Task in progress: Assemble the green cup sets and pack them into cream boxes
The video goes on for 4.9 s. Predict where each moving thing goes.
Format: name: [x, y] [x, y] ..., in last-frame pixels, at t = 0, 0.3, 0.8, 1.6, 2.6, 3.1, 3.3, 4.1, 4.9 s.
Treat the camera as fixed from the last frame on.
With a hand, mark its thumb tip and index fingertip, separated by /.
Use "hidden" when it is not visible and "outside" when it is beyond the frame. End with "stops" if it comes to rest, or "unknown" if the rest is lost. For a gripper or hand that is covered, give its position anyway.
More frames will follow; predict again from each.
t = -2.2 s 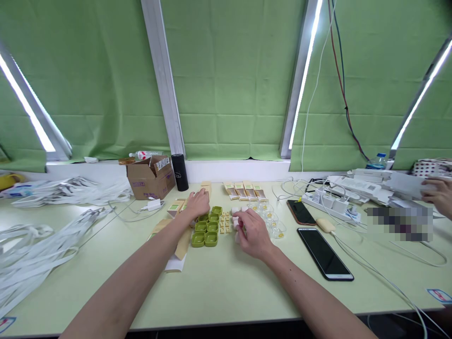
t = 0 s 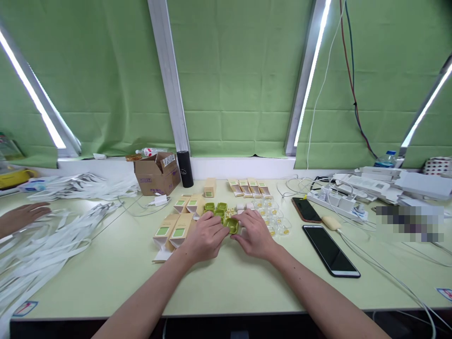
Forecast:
green square cup: [232, 226] [234, 222] [238, 213] [234, 220] [225, 205] [224, 204] [225, 205] [232, 215] [236, 220]
left hand: [223, 232]/[226, 236] [223, 228]/[231, 219] [235, 213]/[235, 216] [231, 226]/[244, 216] [225, 212]/[222, 198] [224, 210]/[220, 197] [226, 212]/[221, 200] [234, 222]/[229, 209] [239, 230]/[236, 215]
right hand: [232, 235]/[231, 220] [236, 231]/[235, 214] [241, 222]/[243, 203] [238, 225]/[236, 213] [237, 238]/[235, 237] [239, 227]/[234, 228] [243, 220]/[240, 220] [243, 215]/[244, 211] [243, 220]/[238, 221]

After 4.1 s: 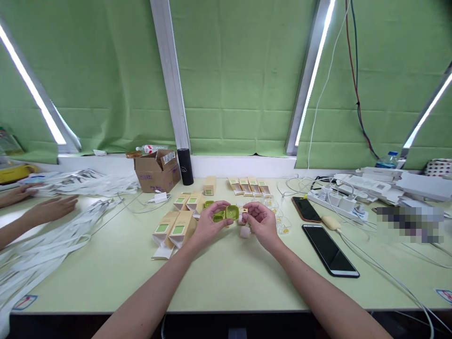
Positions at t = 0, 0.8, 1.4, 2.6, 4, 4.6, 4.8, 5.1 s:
left hand: [233, 221]/[229, 207] [239, 228]/[235, 213] [239, 229]/[237, 214] [236, 225]/[233, 209] [228, 213]/[228, 219] [226, 211]/[225, 219] [222, 209]/[223, 210] [232, 221]/[233, 206]
right hand: [243, 213]/[244, 209] [243, 218]/[238, 219] [241, 218]/[238, 221] [240, 225]/[235, 208] [239, 223]/[237, 209] [240, 222]/[239, 207] stops

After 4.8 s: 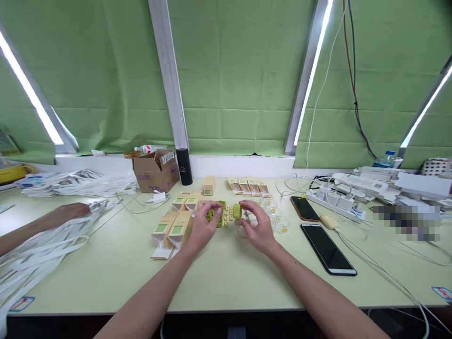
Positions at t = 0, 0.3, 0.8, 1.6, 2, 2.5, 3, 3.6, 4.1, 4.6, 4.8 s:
green square cup: [237, 211] [236, 213] [236, 214] [236, 214] [236, 213] [235, 213] [233, 212] [235, 214] [235, 219] [221, 203] [220, 203]
left hand: [221, 209]/[222, 210] [231, 221]/[231, 206] [230, 220]/[234, 208] [230, 221]/[233, 208] [230, 221]/[233, 208] [230, 219]/[231, 205] [227, 212]/[225, 218] [229, 217]/[229, 209] [236, 227]/[236, 212] [222, 212]/[220, 197] [221, 211]/[218, 197]
right hand: [241, 219]/[240, 205] [241, 220]/[237, 205] [239, 223]/[232, 215] [240, 222]/[232, 218] [240, 222]/[231, 217] [239, 223]/[238, 206] [241, 223]/[235, 208] [240, 219]/[236, 207] [241, 216]/[234, 212] [241, 231]/[244, 225] [243, 237]/[244, 228]

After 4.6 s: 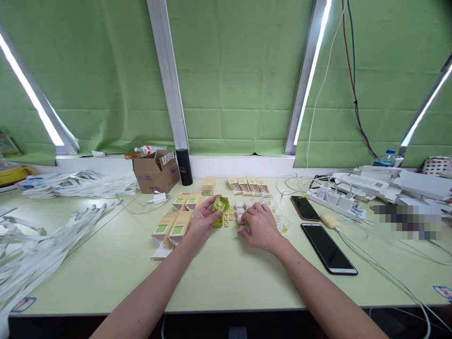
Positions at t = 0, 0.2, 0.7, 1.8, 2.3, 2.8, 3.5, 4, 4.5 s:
green square cup: [221, 203] [220, 204] [221, 204] [229, 210] [230, 212] [232, 214] stops
white rounded insert: [243, 231] [244, 231] [247, 207] [243, 208] [239, 213] stops
left hand: [222, 212]/[220, 197] [221, 211]/[218, 197] [220, 210]/[221, 198] [226, 210]/[227, 204] [232, 216]/[228, 207] [234, 220]/[230, 212] [236, 220]/[228, 214] stops
right hand: [241, 231]/[244, 225] [243, 237]/[244, 228] [251, 203]/[249, 213] [242, 212]/[242, 201] [240, 212]/[236, 208] stops

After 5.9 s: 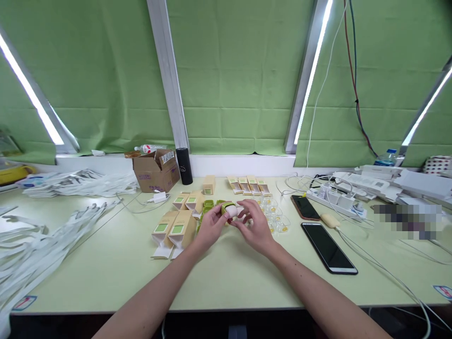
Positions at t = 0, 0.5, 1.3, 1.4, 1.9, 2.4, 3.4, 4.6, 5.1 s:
green square cup: [227, 209] [230, 214] [229, 213] [229, 213] [228, 213] [229, 212] [233, 216] [221, 201] [220, 200]
white rounded insert: [233, 211] [235, 216] [232, 216] [232, 216] [232, 215] [233, 213] hidden [225, 204] [225, 204]
left hand: [232, 213]/[233, 207] [236, 215]/[236, 219] [239, 216]/[237, 215] [239, 216]/[237, 216] [238, 215]/[236, 218] [233, 212]/[235, 220] [228, 219]/[236, 208] [218, 201]/[223, 209] [217, 201]/[223, 209]
right hand: [233, 220]/[236, 206] [237, 222]/[230, 211] [236, 221]/[230, 206] [237, 221]/[230, 206] [236, 220]/[230, 207] [236, 222]/[235, 206] [240, 208]/[239, 210] [269, 201]/[267, 202] [293, 224]/[289, 227]

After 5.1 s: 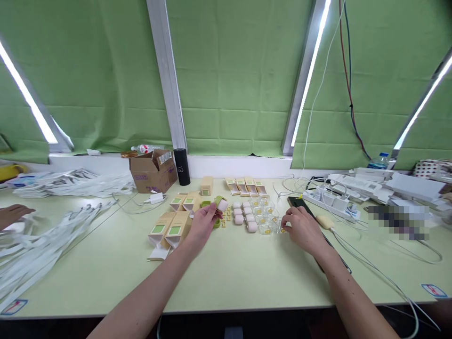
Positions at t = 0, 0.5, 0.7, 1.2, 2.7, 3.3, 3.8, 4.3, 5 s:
green square cup: [218, 202] [214, 200] [213, 200] [215, 200] [224, 206] [227, 208] stops
clear cup with yellow spot: [280, 227] [240, 210] [231, 208] [230, 214] stops
left hand: [215, 203]/[220, 210] [209, 201]/[216, 203] [208, 200]/[216, 202] [210, 201]/[217, 202] [222, 209]/[220, 204] [225, 212]/[222, 207] [226, 213]/[223, 210] [227, 214]/[224, 210] [222, 211]/[223, 205]
right hand: [289, 225]/[285, 229] [243, 208]/[246, 207] [233, 206]/[237, 201] [234, 210]/[233, 203] [227, 219]/[235, 204] stops

